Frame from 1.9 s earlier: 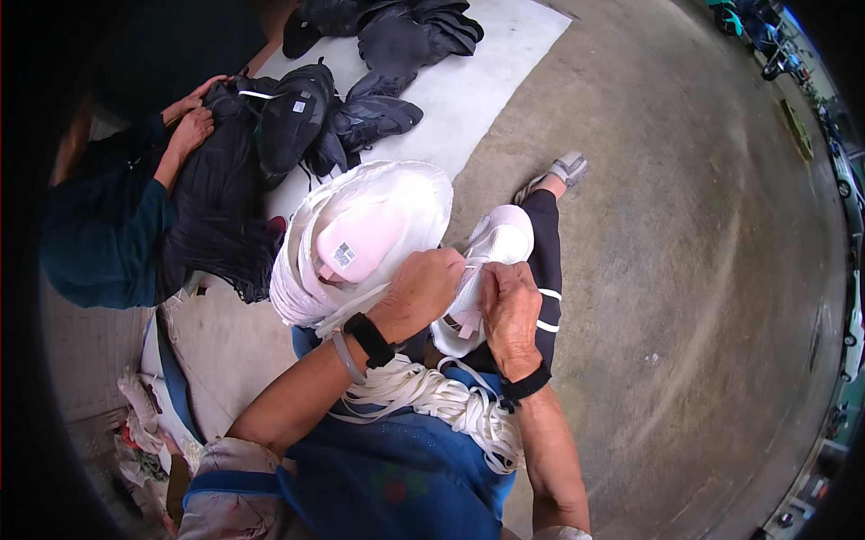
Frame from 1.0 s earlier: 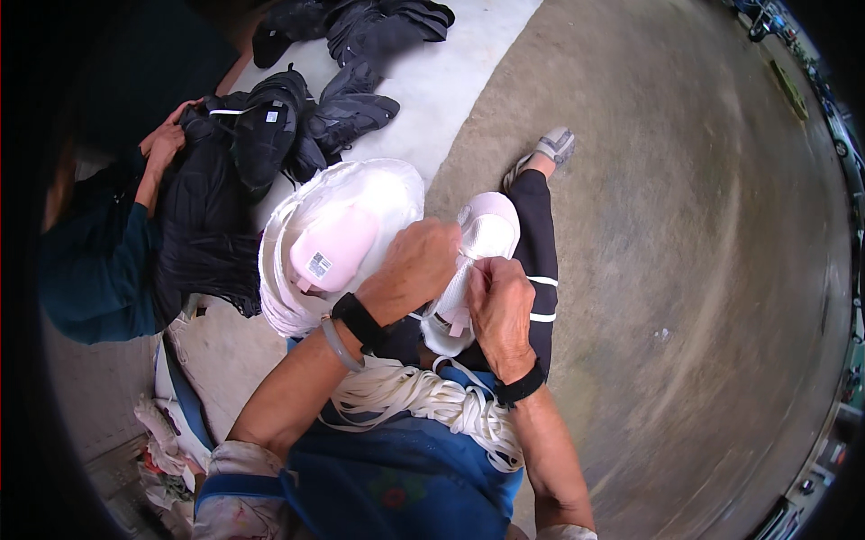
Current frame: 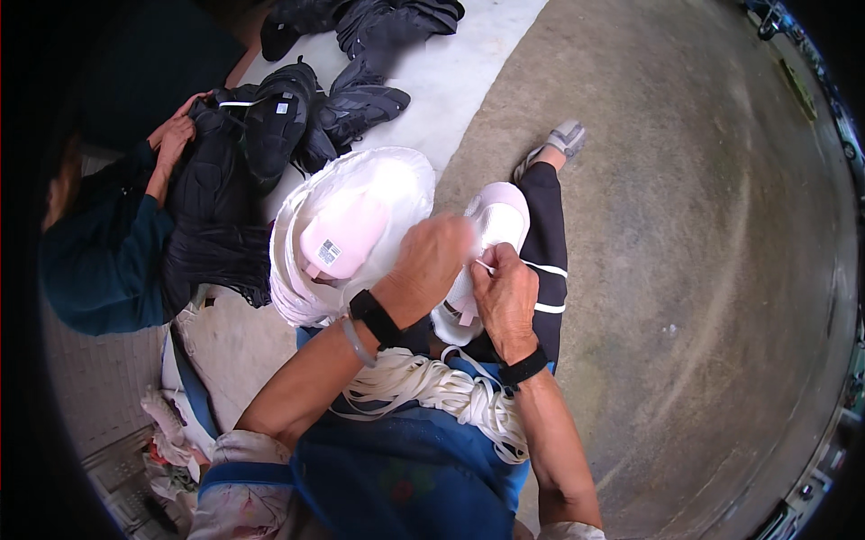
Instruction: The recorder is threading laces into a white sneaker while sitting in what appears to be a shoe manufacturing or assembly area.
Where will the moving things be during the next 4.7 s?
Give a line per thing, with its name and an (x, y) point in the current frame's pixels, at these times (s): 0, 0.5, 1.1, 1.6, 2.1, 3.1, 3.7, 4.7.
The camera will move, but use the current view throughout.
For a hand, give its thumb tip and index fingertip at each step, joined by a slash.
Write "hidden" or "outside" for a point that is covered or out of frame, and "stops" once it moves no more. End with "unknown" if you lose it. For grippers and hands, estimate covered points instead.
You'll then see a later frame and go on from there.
white shoelace: (482, 263) (479, 259) (476, 250) (482, 248) (476, 251) (481, 261) (493, 257) (501, 251)
left hand: (463, 245)/(461, 232) (460, 270)/(466, 234) (459, 258)/(470, 237) (467, 254)/(473, 237) (464, 259)/(471, 245) (460, 314)/(485, 303) (474, 289)/(473, 289) (484, 258)/(492, 257)
right hand: (475, 263)/(489, 266) (474, 261)/(487, 266) (473, 256)/(488, 261) (479, 253)/(492, 256) (475, 260)/(486, 260) (483, 358)/(490, 365) (527, 285)/(525, 284) (521, 259)/(523, 259)

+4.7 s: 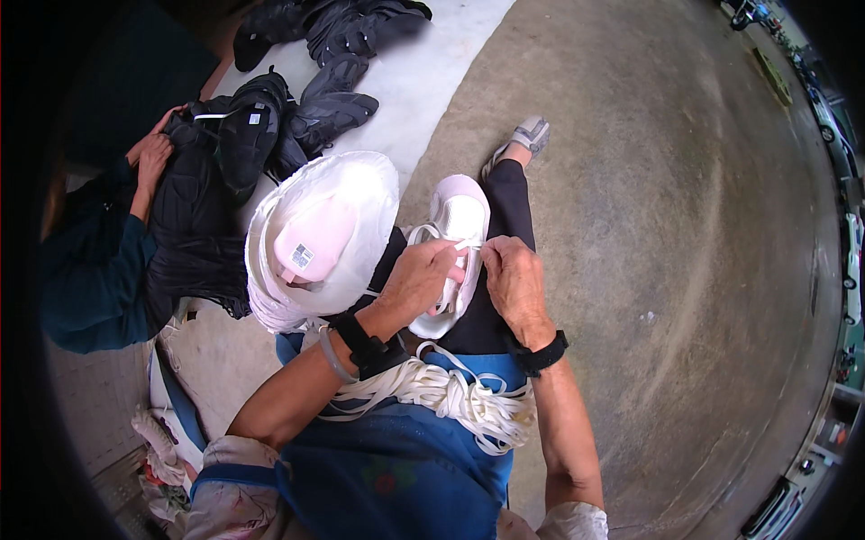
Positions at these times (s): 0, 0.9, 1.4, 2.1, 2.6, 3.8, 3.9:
white and pink sneaker upper: (451, 254) (449, 257) (452, 252) (456, 255) (460, 256) (446, 267) (441, 272)
white shoelace: (468, 246) (455, 246) (472, 248) (474, 249) (473, 256) (466, 276) (459, 287)
left hand: (451, 252)/(460, 252) (436, 226)/(446, 222) (459, 259)/(456, 250) (460, 263)/(457, 251) (457, 259)/(451, 252) (410, 283)/(413, 280) (407, 284)/(411, 283)
right hand: (487, 252)/(489, 251) (475, 250)/(487, 251) (464, 268)/(478, 265) (475, 279)/(476, 262) (480, 288)/(479, 265) (436, 316)/(434, 309) (424, 335)/(421, 328)

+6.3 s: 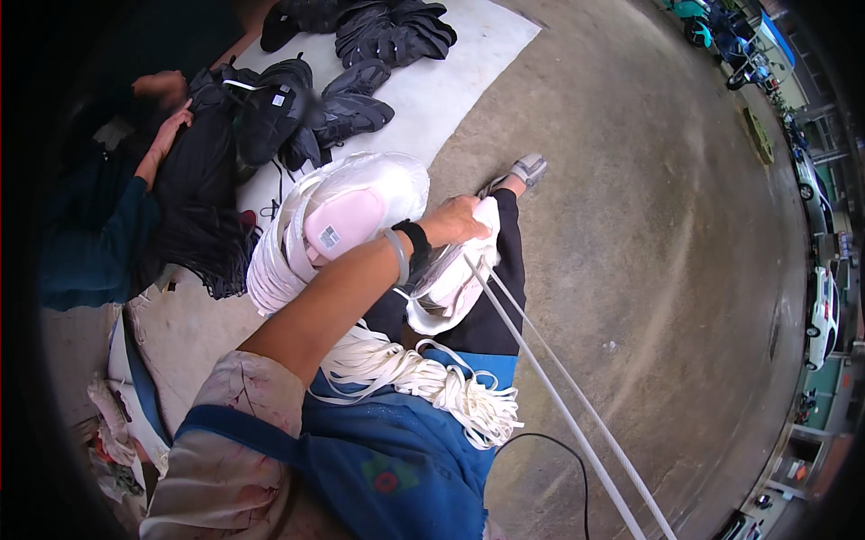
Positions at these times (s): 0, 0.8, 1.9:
white shoelace: (541, 358) (475, 275) (449, 312)
left hand: (486, 230)/(475, 213) (493, 243)/(482, 246) (496, 243)/(483, 244)

